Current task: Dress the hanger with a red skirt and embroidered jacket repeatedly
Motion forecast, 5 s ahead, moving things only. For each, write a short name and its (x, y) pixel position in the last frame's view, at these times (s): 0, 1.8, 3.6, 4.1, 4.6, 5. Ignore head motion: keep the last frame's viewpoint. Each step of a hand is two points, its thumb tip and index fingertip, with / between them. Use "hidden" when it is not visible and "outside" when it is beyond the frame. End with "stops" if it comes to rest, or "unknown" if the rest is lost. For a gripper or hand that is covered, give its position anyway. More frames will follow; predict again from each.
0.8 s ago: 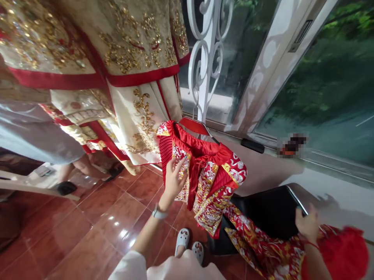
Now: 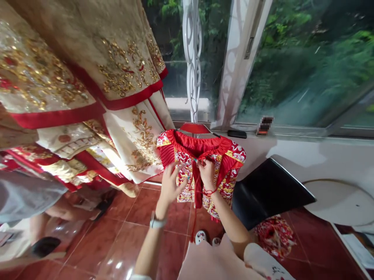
red pleated skirt with embroidered panels: (200, 165) (194, 187) hidden hidden (225, 231) (197, 211)
red embroidered jacket: (275, 236) (275, 236) (299, 258) (328, 190) (303, 194) (303, 194)
left hand: (186, 176)/(187, 165) (167, 172)/(170, 169) unknown
right hand: (197, 159)/(199, 166) (225, 163)/(223, 163) (324, 264)/(321, 265) (356, 156)/(363, 153) (248, 177)/(238, 175) (232, 169)/(227, 164)

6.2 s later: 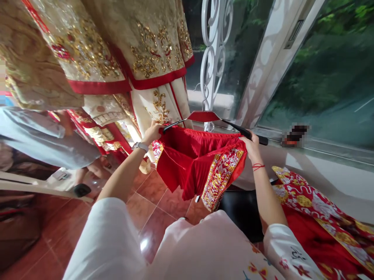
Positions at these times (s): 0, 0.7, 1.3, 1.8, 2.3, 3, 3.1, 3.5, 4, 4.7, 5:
red pleated skirt with embroidered panels: (198, 163) (203, 168) (209, 169) (208, 168) (199, 161) (200, 156) (200, 156) (201, 154) (201, 155) (204, 158) (209, 161)
left hand: (159, 136)/(166, 128) (182, 128)/(186, 123) (179, 128)/(182, 123) (181, 129)/(182, 125) (183, 133)/(181, 123) (190, 141)/(187, 129) (205, 152)/(207, 142) (230, 147)/(230, 142) (230, 147)/(229, 142) (229, 125)/(232, 123) (228, 121)/(233, 121)
right hand: (240, 138)/(240, 133) (248, 148)/(249, 137) (257, 137)/(248, 134) (254, 135)/(245, 127) (232, 143)/(232, 123) (228, 152)/(235, 141) (240, 152)/(241, 136) (249, 146)/(246, 129) (249, 142)/(242, 124) (249, 128)/(241, 121) (260, 123)/(251, 119)

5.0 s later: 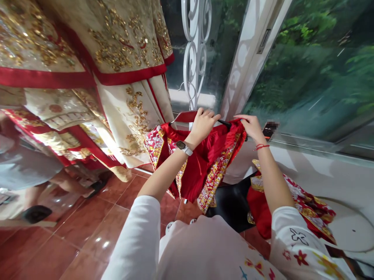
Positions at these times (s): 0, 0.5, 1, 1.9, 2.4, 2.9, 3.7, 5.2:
red pleated skirt with embroidered panels: (196, 162) (200, 163) (202, 167) (198, 169) (202, 166) (195, 164) (185, 160) (190, 156)
right hand: (242, 122)/(233, 118) (242, 127)/(236, 125) (247, 138)/(240, 134) (244, 146)/(245, 138) (248, 132)/(249, 130) unknown

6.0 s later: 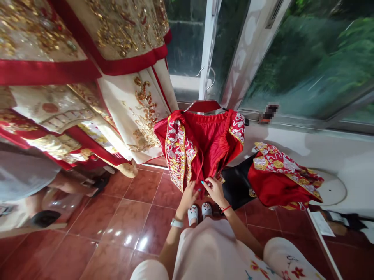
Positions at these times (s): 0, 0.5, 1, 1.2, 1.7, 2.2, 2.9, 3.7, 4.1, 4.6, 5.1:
right hand: (203, 182)/(203, 184) (209, 183)/(208, 181) (207, 183)/(206, 185) (207, 184)/(206, 185) (207, 182)/(215, 185) (208, 172)/(212, 177) (207, 173)/(211, 179) (208, 152)/(211, 157) (208, 143)/(211, 150) (243, 129)/(242, 114) (238, 119)/(234, 105)

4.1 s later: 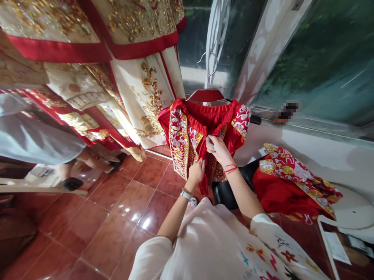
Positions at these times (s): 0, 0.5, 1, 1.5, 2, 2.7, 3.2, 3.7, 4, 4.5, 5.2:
left hand: (203, 162)/(204, 165) (175, 113)/(170, 112) (166, 106)/(166, 108) (162, 111)/(161, 113) (174, 105)/(178, 103) (197, 133)/(198, 127) (208, 147)/(207, 149) (216, 168)/(211, 179) (211, 172)/(205, 182) (217, 172)/(211, 178) (206, 152)/(204, 149)
right hand: (206, 135)/(208, 142) (246, 126)/(246, 109) (243, 114)/(239, 99) (233, 107)/(226, 100) (236, 106)/(235, 96) (221, 125)/(220, 120) (206, 141)/(206, 144) (198, 138)/(201, 140) (212, 132)/(206, 140) (208, 137)/(207, 139) (202, 144)/(205, 148)

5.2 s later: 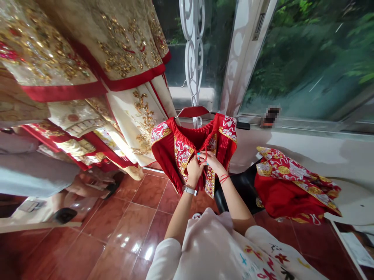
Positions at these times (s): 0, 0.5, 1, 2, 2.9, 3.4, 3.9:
left hand: (202, 161)/(200, 159) (199, 161)/(200, 161) (208, 174)/(210, 181) unknown
right hand: (196, 155)/(200, 158) (196, 149)/(200, 153) (194, 147)/(190, 152) (188, 141)/(196, 142) (197, 141)/(205, 143) (194, 139)/(204, 144) (219, 145)/(220, 141)

